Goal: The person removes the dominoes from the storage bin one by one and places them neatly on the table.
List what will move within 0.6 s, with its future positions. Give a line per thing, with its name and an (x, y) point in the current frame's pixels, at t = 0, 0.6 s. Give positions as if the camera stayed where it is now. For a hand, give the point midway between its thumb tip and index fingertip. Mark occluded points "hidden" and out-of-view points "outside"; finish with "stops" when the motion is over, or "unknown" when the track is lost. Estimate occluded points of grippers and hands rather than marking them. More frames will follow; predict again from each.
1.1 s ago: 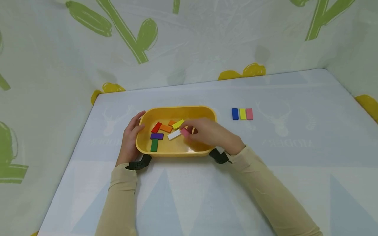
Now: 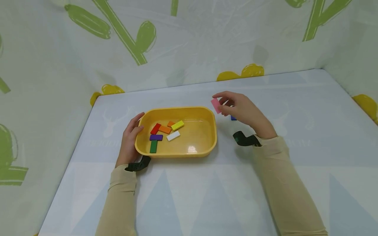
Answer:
pink domino: (217, 106) (233, 101)
right hand: (214, 103) (231, 96)

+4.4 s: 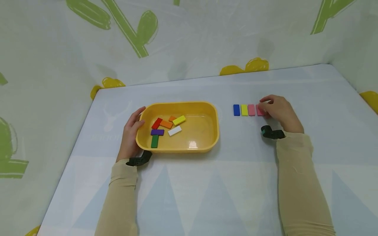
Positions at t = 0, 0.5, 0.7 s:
right hand: (260, 104) (255, 92) (249, 90)

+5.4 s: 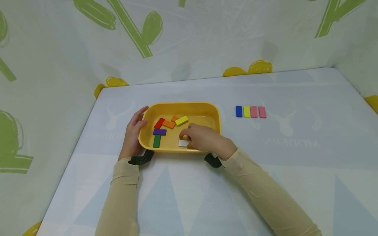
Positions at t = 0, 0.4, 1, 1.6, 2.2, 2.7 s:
white domino: (184, 143) (185, 140) (184, 135) (195, 113) (232, 95) (261, 91)
right hand: (182, 144) (184, 141) (182, 138) (192, 116) (229, 97) (257, 90)

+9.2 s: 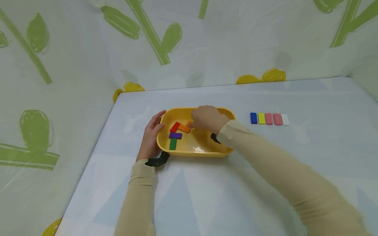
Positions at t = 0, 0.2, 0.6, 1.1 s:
yellow domino: (193, 122) (192, 120) (189, 117) (200, 100)
right hand: (193, 127) (192, 128) (188, 120) (196, 103)

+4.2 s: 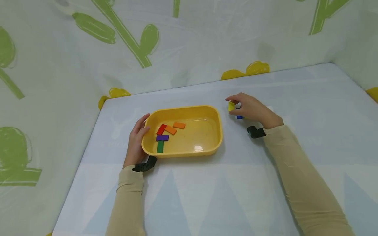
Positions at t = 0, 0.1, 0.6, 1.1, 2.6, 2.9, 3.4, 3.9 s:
right hand: (228, 107) (228, 108) (228, 113) (228, 114) (224, 94) (217, 95) (199, 105) (186, 115)

